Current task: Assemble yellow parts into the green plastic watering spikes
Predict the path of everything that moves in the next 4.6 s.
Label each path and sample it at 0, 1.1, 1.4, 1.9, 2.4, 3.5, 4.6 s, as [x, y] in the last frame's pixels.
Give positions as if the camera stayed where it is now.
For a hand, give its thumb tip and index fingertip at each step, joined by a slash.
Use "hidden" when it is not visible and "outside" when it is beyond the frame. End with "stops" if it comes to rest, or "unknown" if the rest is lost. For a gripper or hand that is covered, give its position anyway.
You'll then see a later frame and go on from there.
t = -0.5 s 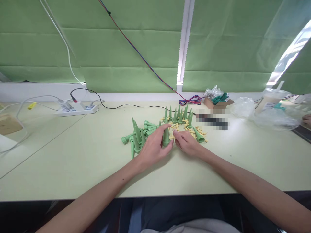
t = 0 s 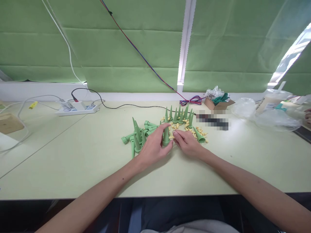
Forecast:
green plastic watering spike: [166, 137] [170, 139] [171, 142] [176, 136] [177, 134] [174, 121] [157, 117]
left hand: [171, 141]/[171, 126] [175, 146]/[174, 125] [177, 150]/[177, 125] [176, 145]/[177, 138] [181, 157]/[178, 160] [178, 156]/[172, 162] [178, 156]/[171, 162]
right hand: [174, 133]/[180, 143] [177, 127]/[179, 137] [175, 131]/[177, 136] [179, 127]/[184, 134] [179, 126]/[181, 129] [175, 112]/[176, 115] [159, 106]/[159, 110]

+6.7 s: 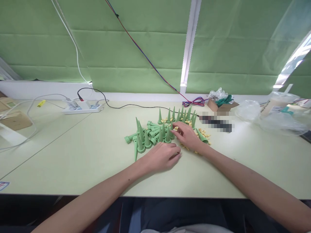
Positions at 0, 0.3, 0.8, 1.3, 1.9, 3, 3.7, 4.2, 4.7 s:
green plastic watering spike: [172, 133] [175, 130] [173, 138] [174, 139] [173, 142] stops
left hand: [178, 154]/[173, 160] [176, 148]/[174, 154] [175, 142]/[173, 142] [176, 144]/[173, 138] [175, 145]/[174, 137] [173, 147]/[175, 144] [176, 145]/[174, 148] [176, 147]/[171, 150] [175, 146]/[168, 149]
right hand: [172, 130]/[170, 128] [176, 128]/[176, 127] [175, 131]/[175, 132] [176, 132]/[175, 135] [177, 131]/[176, 137] [181, 131]/[180, 133] [181, 133]/[181, 135] [181, 131]/[181, 134] [181, 129]/[179, 131]

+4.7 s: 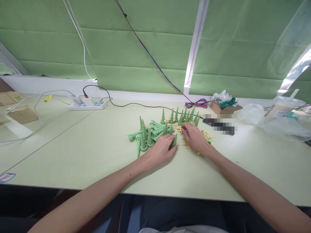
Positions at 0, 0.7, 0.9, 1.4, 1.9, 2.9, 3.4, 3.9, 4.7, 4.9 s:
green plastic watering spike: [174, 141] [172, 141] [173, 140] [173, 141] [171, 141] [167, 139] [167, 141] [167, 141] stops
small yellow plastic valve: hidden [179, 130] [181, 131] [177, 133] [175, 134] [173, 138] [174, 140] [172, 140] [176, 136] [175, 135]
left hand: [177, 145]/[170, 149] [174, 145]/[172, 147] [174, 146]/[171, 148] [176, 145]/[171, 148] [174, 146]/[171, 148] [171, 145]/[165, 146] [171, 145]/[168, 147] [170, 144]/[169, 145] [171, 142]/[171, 140] [171, 142]/[172, 141]
right hand: [183, 129]/[182, 131] [182, 129]/[178, 131] [183, 128]/[180, 132] [180, 129]/[178, 133] [178, 132]/[175, 135] [177, 136]/[173, 139] [176, 136]/[177, 143] [174, 138]/[173, 142] [177, 135]/[177, 141] [177, 136]/[176, 140]

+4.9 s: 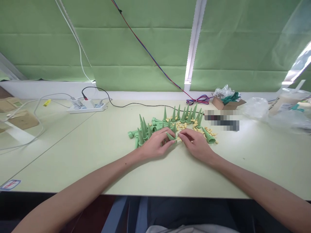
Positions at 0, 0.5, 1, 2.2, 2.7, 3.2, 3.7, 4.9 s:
green plastic watering spike: [171, 137] [170, 136] [172, 137] [172, 141] stops
small yellow plastic valve: [178, 134] [179, 133] [178, 134] [178, 139] stops
left hand: [175, 141]/[176, 140] [174, 140]/[176, 138] [174, 140]/[175, 139] [173, 145]/[177, 144] [172, 147]/[176, 147] [173, 149]/[176, 148] [171, 145]/[176, 143] [172, 145]/[177, 145]
right hand: [180, 134]/[180, 139] [181, 134]/[180, 137] [181, 134]/[179, 137] [179, 136]/[179, 141] [179, 136]/[179, 143] [178, 136]/[179, 143] [177, 139]/[177, 141] [178, 137]/[185, 147]

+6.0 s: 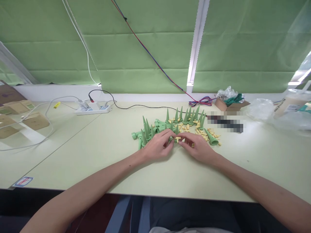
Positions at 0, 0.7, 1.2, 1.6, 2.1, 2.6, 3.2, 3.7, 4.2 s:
right hand: [180, 142]/[176, 139] [181, 143]/[177, 145] [180, 144]/[186, 153] [180, 142]/[190, 150] [180, 140]/[181, 142] [182, 141]/[183, 146] [181, 138]/[183, 144] [179, 143]/[178, 141] [180, 143]/[177, 140]

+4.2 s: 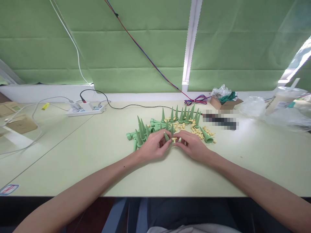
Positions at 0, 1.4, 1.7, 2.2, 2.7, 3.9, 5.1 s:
green plastic watering spike: [167, 137] [169, 141] [168, 141] [170, 142] [169, 142] [170, 139] [173, 144]
left hand: [171, 142]/[171, 140] [171, 145]/[173, 143] [171, 145]/[173, 143] [172, 146]/[176, 143] [171, 144]/[176, 141] [171, 143]/[175, 136] [175, 145]/[165, 149]
right hand: [175, 143]/[172, 140] [174, 143]/[175, 147] [175, 142]/[173, 146] [176, 141]/[182, 149] [176, 140]/[181, 148] [177, 136]/[183, 144] [179, 136]/[184, 145]

